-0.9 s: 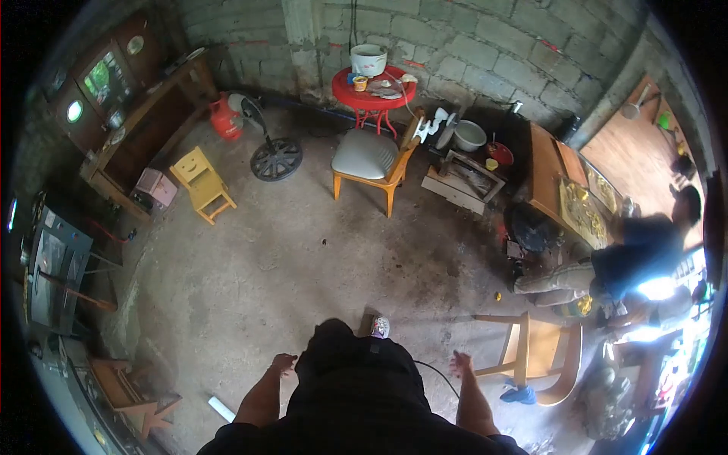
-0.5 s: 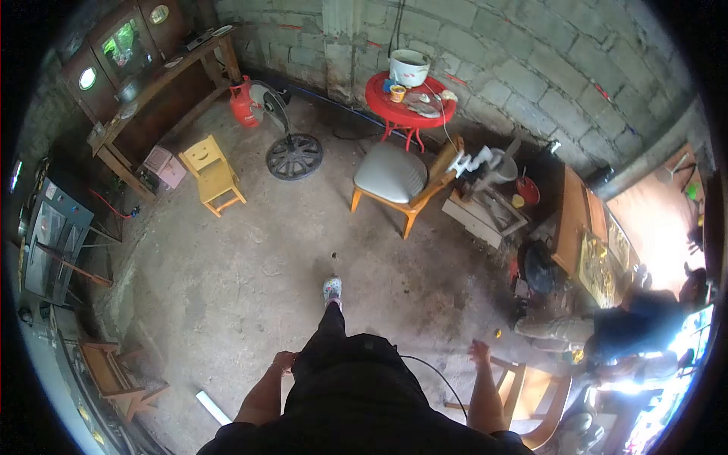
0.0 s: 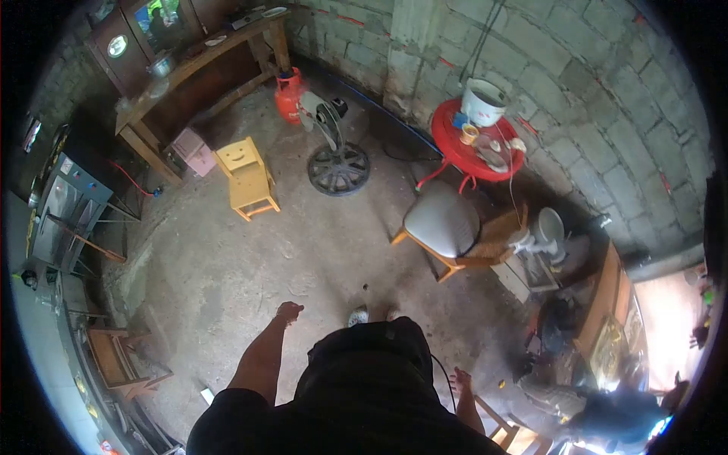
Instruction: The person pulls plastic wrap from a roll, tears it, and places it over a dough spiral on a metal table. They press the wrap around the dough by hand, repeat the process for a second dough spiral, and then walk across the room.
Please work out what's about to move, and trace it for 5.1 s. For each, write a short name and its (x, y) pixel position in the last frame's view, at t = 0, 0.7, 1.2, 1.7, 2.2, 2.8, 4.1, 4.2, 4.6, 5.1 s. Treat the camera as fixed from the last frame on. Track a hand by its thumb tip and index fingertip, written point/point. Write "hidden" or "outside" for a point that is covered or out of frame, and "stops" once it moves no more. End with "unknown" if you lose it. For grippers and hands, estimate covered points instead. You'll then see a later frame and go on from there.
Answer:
wooden chair with gray cushion: (453, 230) (453, 230) (453, 230) (453, 230) (453, 230) (453, 230) (467, 207) (467, 206) (467, 198) (445, 167)
left hand: (303, 307)/(300, 312) (318, 242)/(321, 240) (305, 165)/(304, 169) (307, 167)/(303, 176) (294, 170)/(290, 178) (297, 176)/(294, 183) (325, 181)/(320, 185) (325, 179)/(321, 183) (320, 166)/(316, 172) (306, 180)/(302, 186)
right hand: (452, 367)/(451, 370) (452, 252)/(448, 258) (428, 261)/(426, 273) (413, 276)/(410, 287) (419, 261)/(418, 272) (421, 254)/(420, 267) (477, 258)/(485, 271) (476, 260)/(484, 273) (469, 256)/(481, 281) (442, 258)/(457, 279)

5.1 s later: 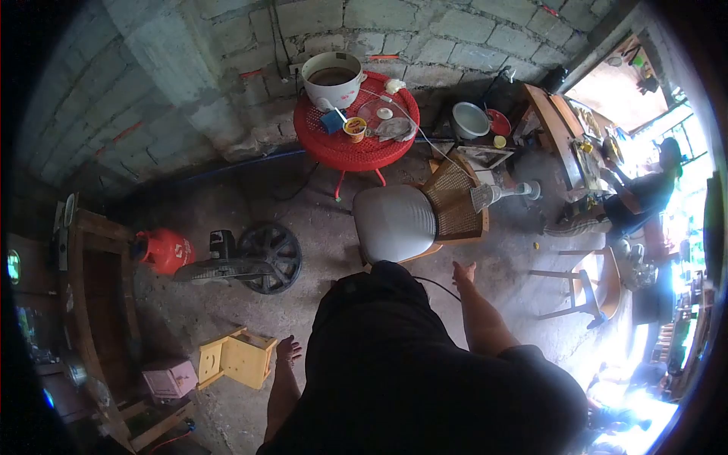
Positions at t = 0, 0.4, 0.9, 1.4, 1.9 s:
left hand: (291, 333)/(291, 335) (284, 338)/(285, 339) (278, 326)/(279, 327) (291, 337)/(292, 339) (285, 310)/(286, 313)
right hand: (452, 262)/(474, 261) (441, 280)/(458, 279) (430, 266)/(443, 260) (439, 285)/(449, 283) (438, 275)/(444, 275)

